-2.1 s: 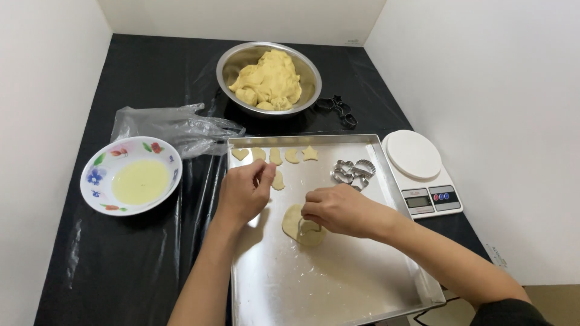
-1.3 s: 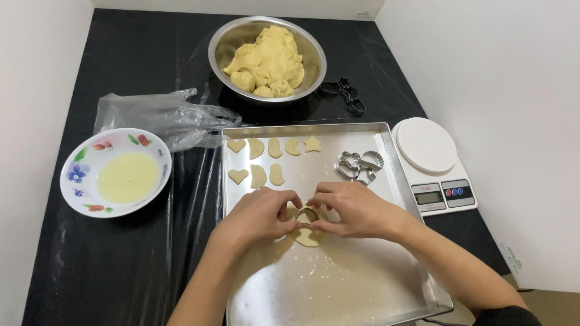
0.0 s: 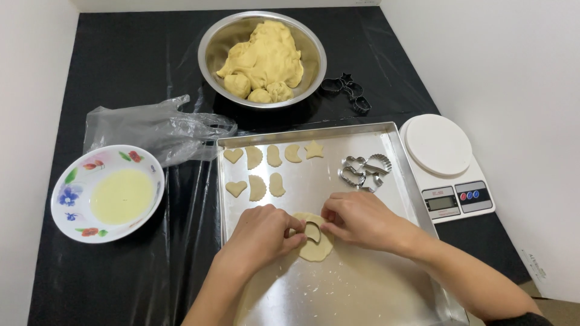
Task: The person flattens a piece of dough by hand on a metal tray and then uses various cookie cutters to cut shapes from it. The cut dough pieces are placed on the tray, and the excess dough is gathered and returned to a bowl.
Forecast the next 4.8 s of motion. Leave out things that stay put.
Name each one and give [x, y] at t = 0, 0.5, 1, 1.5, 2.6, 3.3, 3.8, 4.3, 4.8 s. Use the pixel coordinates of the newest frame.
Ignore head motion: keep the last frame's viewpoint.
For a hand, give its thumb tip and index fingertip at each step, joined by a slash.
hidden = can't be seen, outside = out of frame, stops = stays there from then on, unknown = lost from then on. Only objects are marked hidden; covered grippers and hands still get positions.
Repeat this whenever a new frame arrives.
left hand: [299, 236]/[298, 243] [300, 237]/[297, 244] [300, 237]/[297, 244] [300, 236]/[295, 246] [296, 237]/[298, 226] [313, 243]/[302, 244] [299, 225]/[307, 223] [301, 232]/[314, 219] [300, 233]/[312, 228]
right hand: [324, 226]/[330, 223] [317, 223]/[317, 223] [318, 219]/[316, 223] [317, 224]/[316, 228] [321, 229]/[313, 235] [320, 223]/[306, 225] [334, 246]/[334, 249] [349, 268]/[341, 271] [331, 279]/[331, 277]

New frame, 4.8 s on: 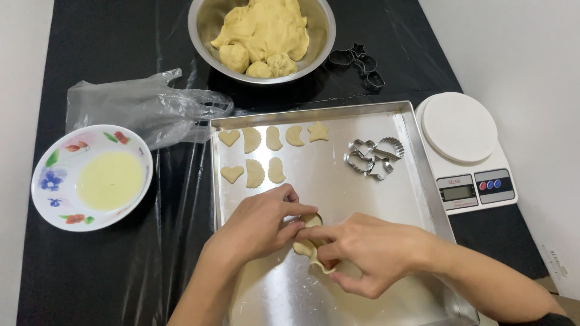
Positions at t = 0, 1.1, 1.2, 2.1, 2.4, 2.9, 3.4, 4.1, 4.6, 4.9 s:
crescent metal cookie cutter: [313, 220] [313, 221] [313, 222] [310, 221] [313, 212] [320, 210] [321, 212] [330, 206] [357, 160] [366, 157]
flattened piece of dough: [310, 251] [324, 249] [327, 247] hidden hidden [370, 190] stops
crescent dough cutout: [312, 221] [312, 221] [312, 221] [310, 222] [313, 213] [317, 210] [317, 205] [316, 198] [302, 188] [304, 193]
left hand: [301, 224]/[315, 218] [305, 224]/[314, 215] [305, 226]/[315, 216] [305, 233]/[304, 215] [312, 223]/[309, 205] [313, 220]/[319, 198] [316, 222]/[321, 204] [307, 202]/[310, 184] [297, 191]/[302, 180] [295, 188]/[299, 177]
right hand: [333, 276]/[333, 273] [325, 254]/[324, 250] [326, 255]/[324, 251] [343, 183]/[347, 166] [323, 206]/[319, 202] [320, 210]/[315, 207] [323, 208]/[313, 202] [323, 194]/[309, 190] [368, 160]/[356, 143] [376, 156]/[371, 136]

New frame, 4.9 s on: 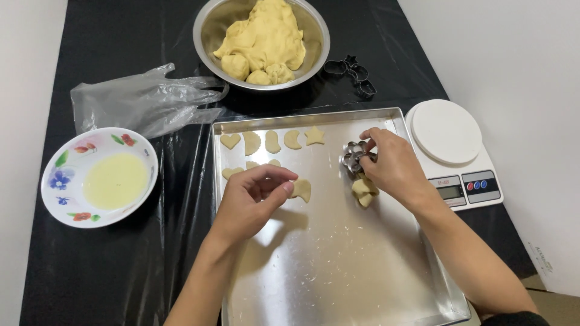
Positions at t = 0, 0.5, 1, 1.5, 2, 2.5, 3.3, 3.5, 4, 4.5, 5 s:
crescent metal cookie cutter: [359, 158] [374, 152] hidden hidden hidden hidden hidden hidden hidden hidden hidden
crescent dough cutout: [301, 189] [292, 187] [291, 176] [288, 175] [286, 181] [294, 177] [292, 169] [292, 168] [292, 169] [290, 171] hidden
left hand: [293, 185]/[297, 175] [287, 183]/[284, 168] [293, 186]/[288, 166] [290, 183]/[289, 169] [280, 180]/[289, 173] [292, 187]/[290, 170] [241, 155]/[250, 159] [242, 158]/[251, 161] stops
right hand: [368, 157]/[364, 139] [375, 158]/[375, 136] [307, 192]/[302, 182] [298, 173]/[294, 168] [304, 174]/[299, 168] [298, 176]/[293, 171] [297, 164]/[296, 161] [297, 165]/[295, 160] [296, 166]/[295, 161] [303, 166]/[295, 157] [290, 212]/[286, 169]

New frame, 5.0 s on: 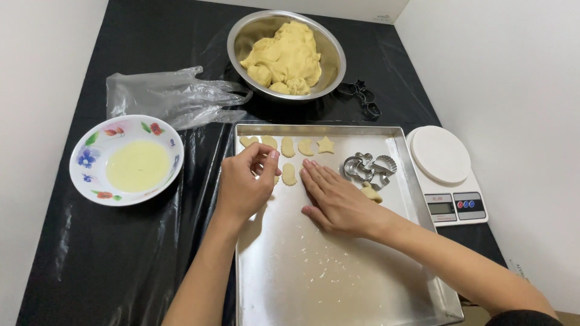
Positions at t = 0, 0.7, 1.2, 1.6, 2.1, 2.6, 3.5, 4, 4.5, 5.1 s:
left hand: [275, 153]/[280, 158] [279, 155]/[282, 160] [295, 169]/[288, 174] [299, 170]/[285, 177] [302, 170]/[297, 179] [304, 169]/[296, 178] [304, 171]/[296, 177] stops
right hand: [303, 212]/[301, 172] [301, 217]/[302, 173] [365, 157]/[369, 159] [363, 160]/[363, 161] [369, 153]/[372, 160] [391, 155]/[393, 165] [376, 163]/[372, 149] [368, 169]/[369, 150] [360, 175]/[363, 152] [366, 173]/[370, 155]

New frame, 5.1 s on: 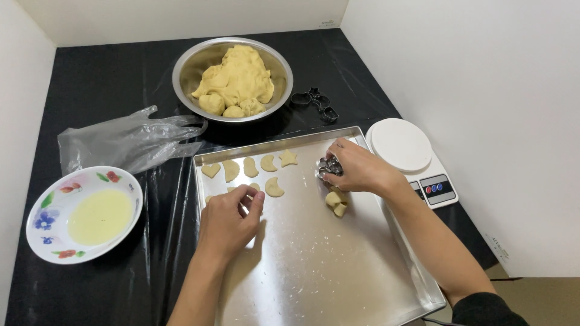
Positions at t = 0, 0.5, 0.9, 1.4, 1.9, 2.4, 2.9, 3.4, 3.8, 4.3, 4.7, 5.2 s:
flattened piece of dough: [336, 202] [336, 202] [336, 202] [335, 202] [331, 201] [264, 209] [244, 198] hidden hidden hidden hidden hidden
left hand: [261, 193]/[258, 199] [261, 194]/[259, 199] [262, 194]/[260, 199] [261, 193]/[260, 199] [268, 196]/[264, 202] [284, 214]/[278, 203] [256, 185]/[263, 201] [191, 172]/[212, 214] [224, 196]/[242, 164] [280, 183]/[268, 193] [262, 191]/[267, 176] [267, 186]/[266, 201]
right hand: [328, 179]/[330, 160] [350, 177]/[349, 153] [350, 176]/[350, 156] [344, 203]/[340, 191] [342, 203]/[341, 200] [270, 218]/[261, 201] [267, 209]/[269, 195] [273, 204]/[276, 194] [280, 188]/[278, 175] [282, 177]/[280, 165] [271, 149]/[273, 133] [249, 110]/[257, 106]

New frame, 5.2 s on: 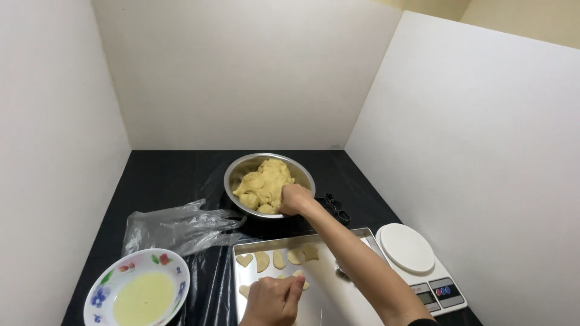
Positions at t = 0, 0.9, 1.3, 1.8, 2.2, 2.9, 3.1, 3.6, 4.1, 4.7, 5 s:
flattened piece of dough: hidden [290, 276] [303, 286] [295, 291] [285, 285] [293, 292] [306, 297] [319, 285] [335, 284] [319, 276] [302, 284]
small lumpy dough ball: [284, 206] [306, 278] [305, 283] [296, 290] hidden hidden hidden hidden hidden hidden hidden
left hand: [300, 279]/[295, 295] [320, 304]/[292, 253] [323, 306]/[308, 263] [316, 297]/[307, 261] [299, 269]/[306, 266] [269, 252]/[296, 267] [286, 251]/[304, 260] [303, 268]/[297, 257] [324, 296]/[308, 254] outside/[317, 250] [325, 299]/[313, 259]
right hand: [281, 210]/[287, 207] [303, 279]/[294, 263] [312, 265]/[291, 266] [313, 276]/[287, 290] [308, 285]/[296, 299] outside/[297, 269] outside/[293, 269] [314, 288]/[302, 267] [324, 258]/[316, 277] [326, 258]/[307, 267] [316, 279]/[302, 296]

